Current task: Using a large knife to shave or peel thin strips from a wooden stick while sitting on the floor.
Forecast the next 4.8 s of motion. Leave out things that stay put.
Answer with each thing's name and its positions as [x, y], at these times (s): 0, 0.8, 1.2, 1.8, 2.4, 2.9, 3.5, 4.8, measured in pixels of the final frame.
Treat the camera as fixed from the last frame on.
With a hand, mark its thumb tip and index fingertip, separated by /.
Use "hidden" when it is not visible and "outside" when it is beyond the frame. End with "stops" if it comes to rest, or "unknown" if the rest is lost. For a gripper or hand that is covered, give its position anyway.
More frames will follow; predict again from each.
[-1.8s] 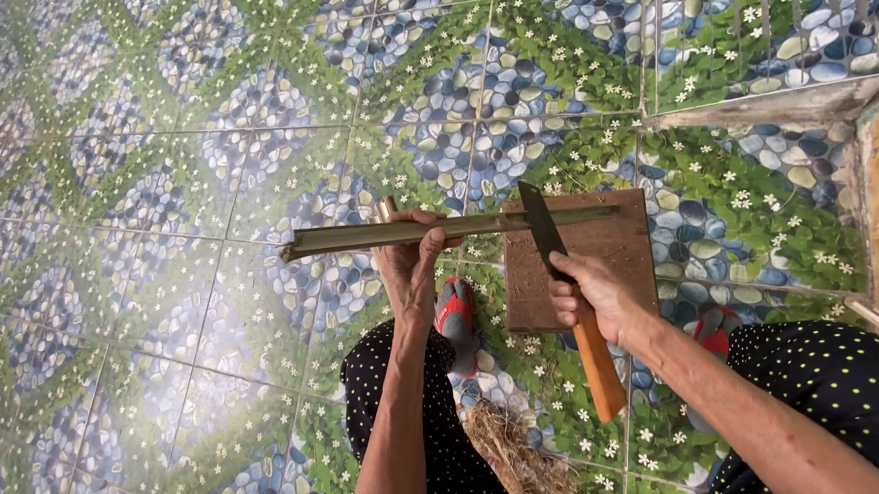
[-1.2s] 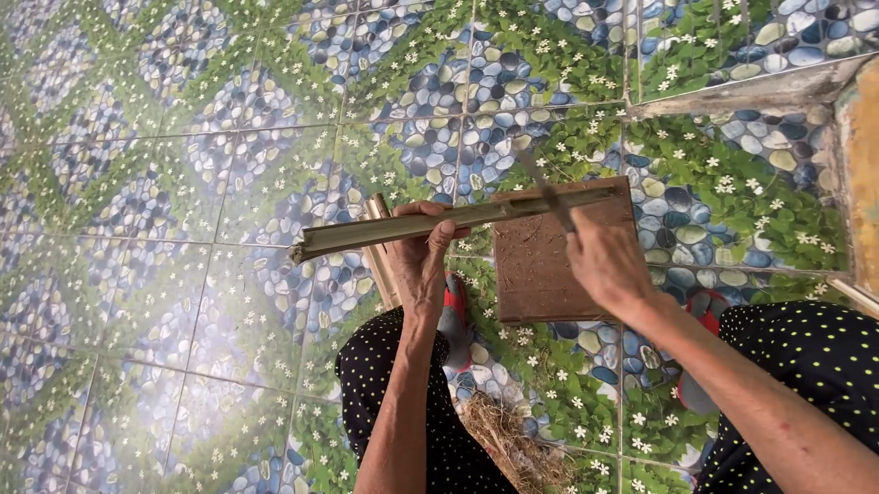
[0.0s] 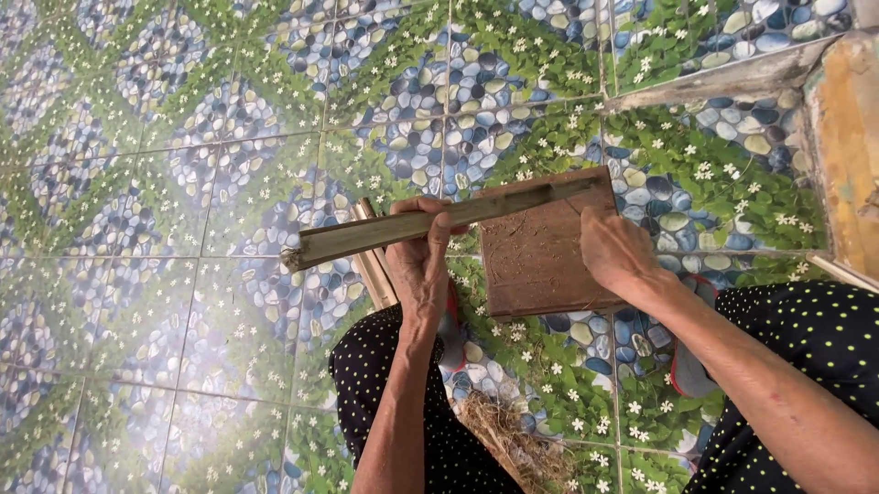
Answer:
split bamboo stick: [453, 215] [460, 233] [523, 250] [573, 230] [525, 298] [519, 304] [479, 238] [465, 291]
large knife with orange wooden handle: [584, 220] [585, 231] [616, 209] [606, 200] [558, 241] [567, 258] [552, 216] [555, 261]
left hand: [443, 212]/[437, 209] [486, 221]/[481, 217] [490, 247]/[526, 238] [558, 278]/[569, 239] [541, 279]/[542, 252] [536, 281]/[539, 249] [500, 244]/[511, 208] [361, 273]/[320, 241]
right hand: [591, 233]/[592, 238] [570, 212]/[568, 207] [599, 188]/[594, 163] [588, 209]/[586, 199] [566, 253]/[559, 235] [581, 269]/[569, 244] [553, 235]/[553, 217] [555, 282]/[546, 256]

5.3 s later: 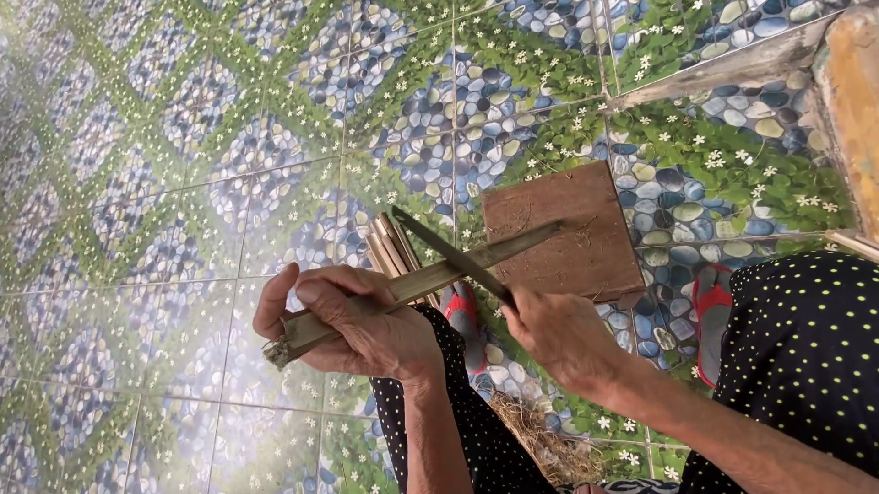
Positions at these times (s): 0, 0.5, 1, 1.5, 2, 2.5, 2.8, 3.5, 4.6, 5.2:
split bamboo stick: [423, 281] [441, 270] [436, 266] [436, 260] [427, 262] [423, 258] [421, 258] [420, 254] [400, 263] [403, 259]
large knife with orange wooden handle: [501, 292] [522, 281] [531, 275] [536, 273] [566, 264] [588, 257] [569, 263] [592, 261] [558, 264] [553, 264]
left hand: [302, 291]/[299, 278] [332, 289]/[346, 278] [337, 284]/[342, 268] [329, 276]/[335, 259] [319, 276]/[325, 256] [319, 280]/[321, 265] [321, 280]/[321, 262] [335, 279]/[338, 266] [273, 272]/[272, 255] [287, 267]/[280, 249]
right hand: [508, 311]/[517, 304] [525, 304]/[531, 300] [543, 296]/[552, 296] [543, 291]/[553, 303] [573, 278]/[584, 296] [599, 272]/[602, 288] [574, 275]/[588, 295] [597, 275]/[603, 289] [562, 273]/[569, 290] [553, 272]/[560, 285]

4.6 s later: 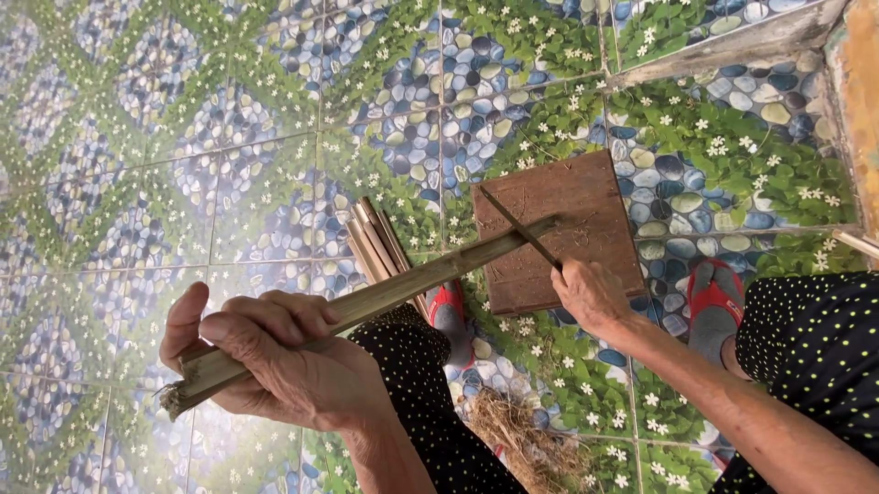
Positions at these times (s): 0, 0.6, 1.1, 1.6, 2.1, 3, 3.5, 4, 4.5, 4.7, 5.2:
split bamboo stick: [378, 298] [380, 299] [377, 305] [406, 302] [644, 133] [587, 134] [552, 138] [554, 142] [567, 153] [554, 143] [558, 135]
large knife with orange wooden handle: [552, 261] [546, 261] [588, 258] [565, 252] [565, 202] [613, 181] [613, 184] [612, 190] [608, 160] [599, 168] [575, 211]
left hand: [208, 322]/[207, 298] [223, 324]/[215, 294] [222, 328]/[221, 301] [257, 353]/[277, 312] [546, 248]/[514, 187] [520, 212]/[512, 171] [502, 215]/[491, 180] [505, 216]/[492, 186] [526, 215]/[515, 196] [507, 210]/[500, 195] [506, 197]/[495, 184]
right hand: [556, 270]/[562, 289] [547, 270]/[554, 284] [593, 277]/[600, 290] [530, 259]/[541, 215] [535, 234]/[537, 222] [607, 154]/[585, 181] [614, 156]/[593, 155] [603, 171]/[586, 173] [615, 143]/[590, 127] [602, 156]/[590, 141] [562, 204]/[558, 201]

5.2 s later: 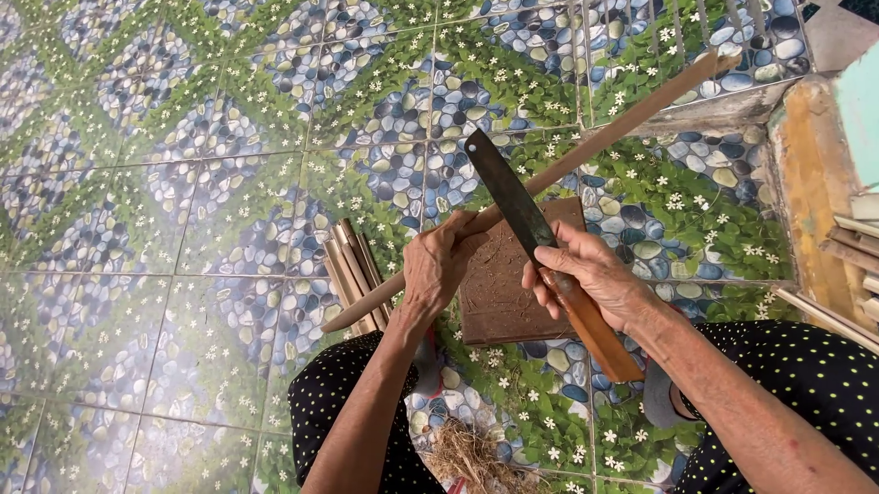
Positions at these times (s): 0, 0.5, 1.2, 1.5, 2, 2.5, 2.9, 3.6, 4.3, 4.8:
split bamboo stick: [536, 187] [518, 214] [517, 218] [518, 218] [508, 225] [515, 222] [509, 227] [500, 231] [504, 222] [490, 231]
large knife with orange wooden handle: [547, 257] [565, 254] [568, 254] [576, 247] [560, 259] [572, 248] [560, 258] [664, 208] [593, 237] [668, 208]
left hand: [486, 237]/[476, 225] [489, 244]/[481, 231] [484, 251]/[475, 230] [480, 251]/[470, 231] [482, 253]/[472, 231] [479, 254]/[471, 234] [480, 255]/[473, 236] [470, 280]/[453, 239] [455, 262]/[463, 232] [446, 260]/[456, 244]
right hand: [536, 250]/[532, 247] [549, 237]/[547, 263] [555, 238]/[553, 261] [562, 228]/[561, 255] [550, 242]/[548, 268] [561, 233]/[555, 259] [550, 242]/[544, 270] [652, 182]/[654, 190] [581, 223]/[570, 189] [665, 181]/[662, 176]

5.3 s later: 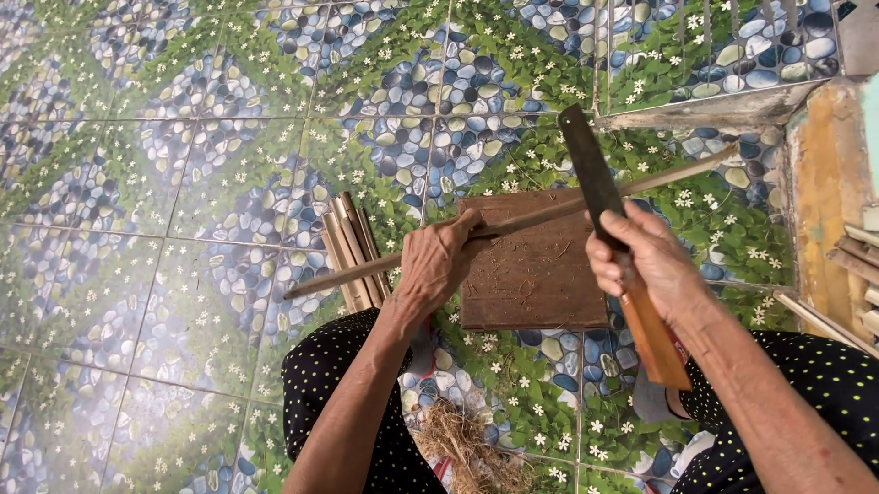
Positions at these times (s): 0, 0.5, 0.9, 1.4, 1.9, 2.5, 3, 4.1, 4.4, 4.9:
split bamboo stick: [511, 225] [510, 220] [500, 220] [500, 217] [486, 218] [530, 210] [529, 206] [494, 216] [496, 223] [467, 174]
large knife with orange wooden handle: [618, 247] [591, 264] [612, 251] [576, 270] [638, 227] [672, 218] [622, 236] [575, 276] [615, 252] [744, 200]
left hand: [484, 242]/[478, 236] [485, 239]/[476, 238] [480, 238]/[469, 237] [487, 251]/[472, 233] [475, 245]/[449, 251] [480, 248]/[477, 216] [473, 245]/[471, 219] [477, 235]/[480, 210] [480, 241]/[485, 213] [442, 203]/[451, 190]
right hand: [606, 214]/[601, 220] [575, 237]/[563, 251] [596, 219]/[587, 229] [560, 245]/[559, 234] [624, 202]/[611, 205] [662, 180]/[656, 184] [608, 213]/[596, 177] [555, 251]/[552, 223] [591, 225]/[573, 197] [760, 162]/[742, 151]

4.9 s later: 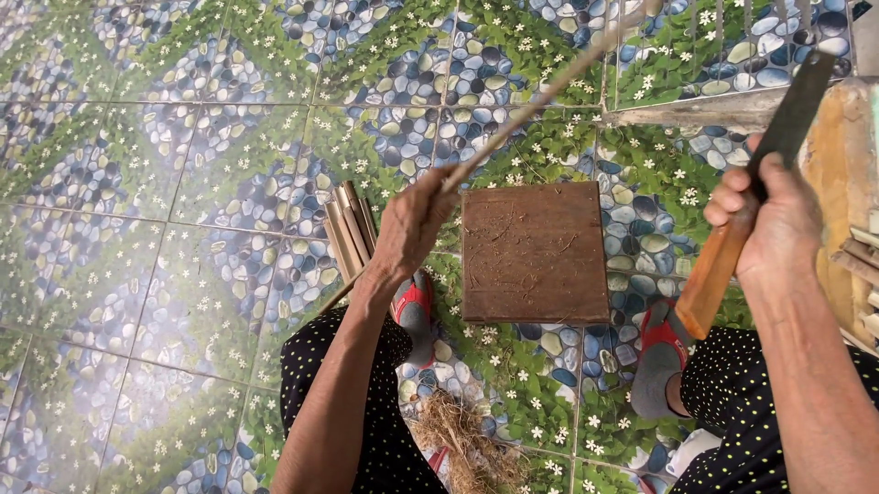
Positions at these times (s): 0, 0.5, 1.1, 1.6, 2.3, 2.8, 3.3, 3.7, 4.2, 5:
split bamboo stick: [474, 162] [346, 140] [395, 164] [382, 189] [384, 203] [383, 201] [375, 197] [374, 208] [375, 206] [389, 209]
large knife with orange wooden handle: [753, 195] [639, 242] [582, 268] [556, 275] [520, 279] [531, 273] [545, 276] [542, 276] [547, 281] [522, 293]
left hand: [448, 191]/[456, 178] [439, 171]/[440, 156] [452, 170]/[460, 162] [364, 181]/[369, 179] [392, 202]/[390, 201] [387, 200]/[388, 198] [377, 190]/[380, 190] [394, 193]/[389, 190] [388, 196]/[380, 188] [412, 204]/[400, 196]
right hand: [771, 157]/[753, 145] [634, 196]/[621, 186] [565, 234]/[570, 233] [538, 241]/[538, 248] [502, 244]/[501, 257] [516, 239]/[519, 256] [529, 242]/[532, 258] [528, 245]/[526, 256] [533, 246]/[536, 257] [505, 254]/[509, 273]

